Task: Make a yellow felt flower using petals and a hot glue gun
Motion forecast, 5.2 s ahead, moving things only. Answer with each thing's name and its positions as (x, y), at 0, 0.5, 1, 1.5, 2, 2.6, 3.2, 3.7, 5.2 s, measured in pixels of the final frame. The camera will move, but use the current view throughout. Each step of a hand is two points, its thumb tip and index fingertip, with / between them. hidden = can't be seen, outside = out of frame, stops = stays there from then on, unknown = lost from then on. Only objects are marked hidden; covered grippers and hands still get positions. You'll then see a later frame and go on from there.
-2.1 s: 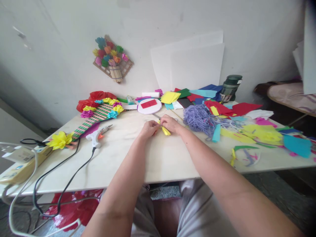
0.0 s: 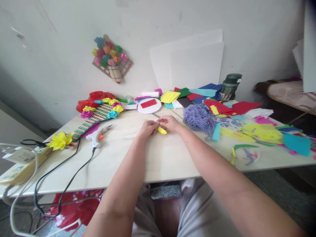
folded yellow felt bundle with yarn tie: (161, 129) (161, 127) (160, 125) (161, 124) (160, 124) (162, 125) (160, 124) (156, 123) (162, 129)
left hand: (159, 124)/(157, 128) (160, 124)/(157, 127) (160, 123)/(157, 126) (160, 123)/(157, 125) (159, 122)/(156, 125) (159, 124)/(158, 127) (157, 123)/(153, 126) (155, 123)/(151, 125) (160, 125)/(158, 129)
right hand: (160, 124)/(156, 122) (159, 121)/(159, 122) (161, 116)/(162, 118) (161, 116)/(163, 119) (160, 116)/(163, 119) (160, 116)/(163, 119) (159, 116)/(163, 120) (161, 124)/(160, 123) (158, 120)/(160, 125)

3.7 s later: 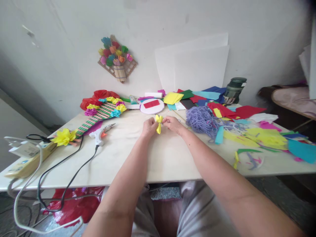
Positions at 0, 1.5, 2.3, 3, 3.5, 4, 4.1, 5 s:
folded yellow felt bundle with yarn tie: (159, 123) (165, 130) (167, 131) (166, 134) (165, 135) (165, 131) (165, 132) (161, 131)
left hand: (157, 124)/(154, 125) (162, 126)/(160, 129) (160, 124)/(157, 128) (162, 121)/(160, 125) (162, 120)/(161, 122) (156, 119)/(159, 121) (159, 120)/(159, 123) (156, 117)/(155, 124)
right hand: (163, 124)/(163, 124) (161, 121)/(163, 125) (163, 122)/(165, 125) (160, 128)/(161, 129) (158, 130)/(162, 131) (160, 123)/(163, 125) stops

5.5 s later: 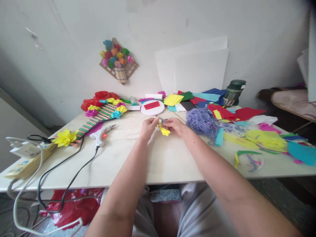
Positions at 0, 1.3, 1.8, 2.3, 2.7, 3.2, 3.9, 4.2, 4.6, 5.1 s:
left hand: (159, 117)/(158, 125) (161, 119)/(158, 123) (162, 124)/(161, 122) (163, 125)/(162, 125) (163, 126)/(163, 126) (163, 125)/(161, 124) stops

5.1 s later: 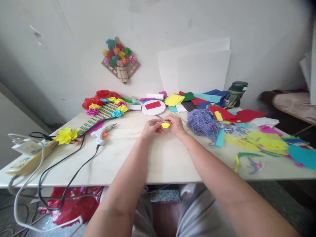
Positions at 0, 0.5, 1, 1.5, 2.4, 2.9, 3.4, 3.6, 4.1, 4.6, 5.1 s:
left hand: (164, 123)/(163, 123) (165, 124)/(163, 124) (165, 123)/(163, 124) (164, 122)/(162, 124) (157, 122)/(155, 121) (159, 126)/(159, 125) (160, 124)/(159, 124) (161, 124)/(159, 123) (160, 123)/(159, 123) (163, 124)/(162, 120) (164, 124)/(164, 122)

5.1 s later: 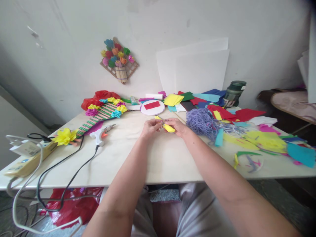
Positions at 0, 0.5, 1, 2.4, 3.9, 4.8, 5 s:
folded yellow felt bundle with yarn tie: (165, 125) (164, 123) (164, 122) (162, 123) (162, 122) (160, 117) (159, 119)
left hand: (163, 124)/(163, 122) (157, 123)/(158, 123) (161, 122)/(160, 127) (161, 121)/(162, 129) (163, 123)/(164, 121) (162, 122)/(162, 119) (162, 122)/(161, 121)
right hand: (164, 123)/(164, 123) (164, 122)/(165, 121) (164, 121)/(165, 120) (162, 119)/(168, 122) (163, 119)/(164, 119) stops

